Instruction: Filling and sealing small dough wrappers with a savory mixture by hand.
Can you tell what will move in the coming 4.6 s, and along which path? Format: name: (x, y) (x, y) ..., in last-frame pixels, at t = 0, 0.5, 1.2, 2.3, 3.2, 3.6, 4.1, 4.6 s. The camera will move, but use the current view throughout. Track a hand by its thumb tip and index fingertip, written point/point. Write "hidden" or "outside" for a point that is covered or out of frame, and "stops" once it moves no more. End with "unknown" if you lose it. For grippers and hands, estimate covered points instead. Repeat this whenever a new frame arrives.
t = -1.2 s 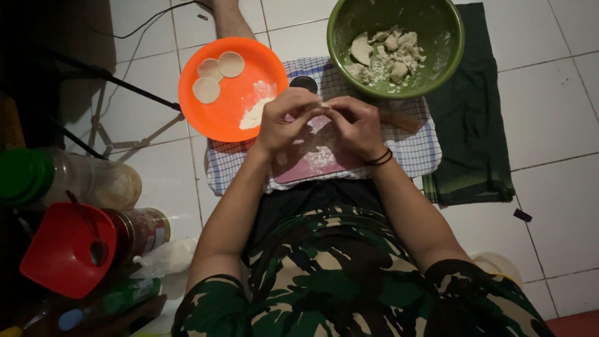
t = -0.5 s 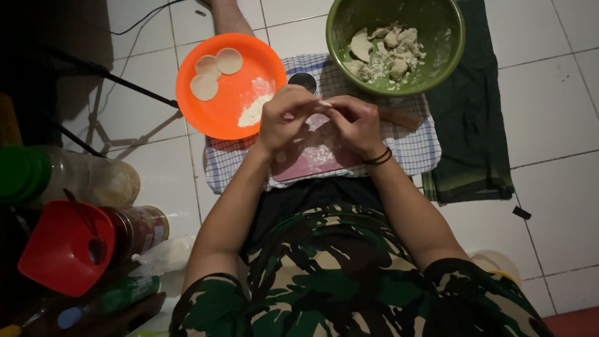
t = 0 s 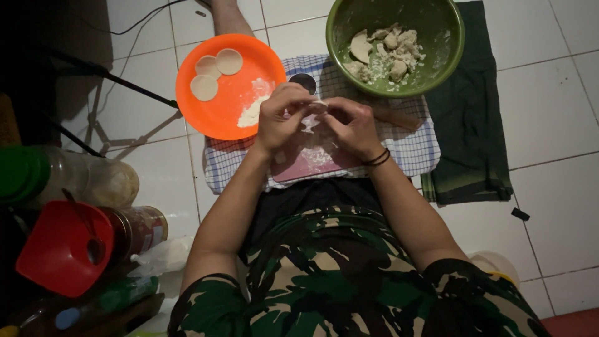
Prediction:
left hand: (316, 105)/(315, 100) (317, 106)/(322, 103) (315, 107)/(320, 101) (319, 110)/(324, 112) (327, 115)/(325, 105) (318, 110)/(317, 103) (317, 107)/(322, 104) (324, 106)/(323, 96)
right hand: (320, 115)/(320, 108) (321, 112)/(325, 107) (321, 111)/(324, 107) (324, 115)/(322, 112) (325, 113)/(323, 115) (322, 113)/(321, 111) (324, 110)/(325, 106) (330, 104)/(329, 102)

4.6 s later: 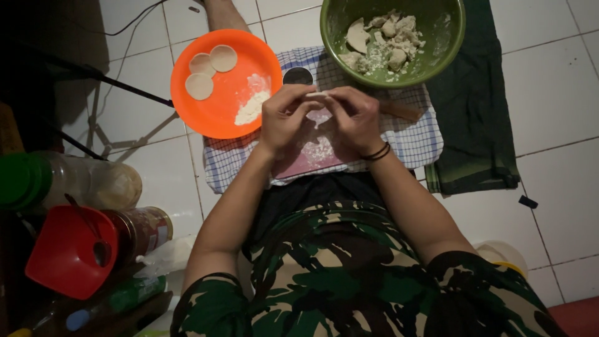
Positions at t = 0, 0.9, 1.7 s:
left hand: (321, 101)/(319, 91) (308, 102)/(319, 100) (312, 103)/(317, 102)
right hand: (327, 98)/(326, 97) (316, 108)/(319, 102) (319, 106)/(320, 99)

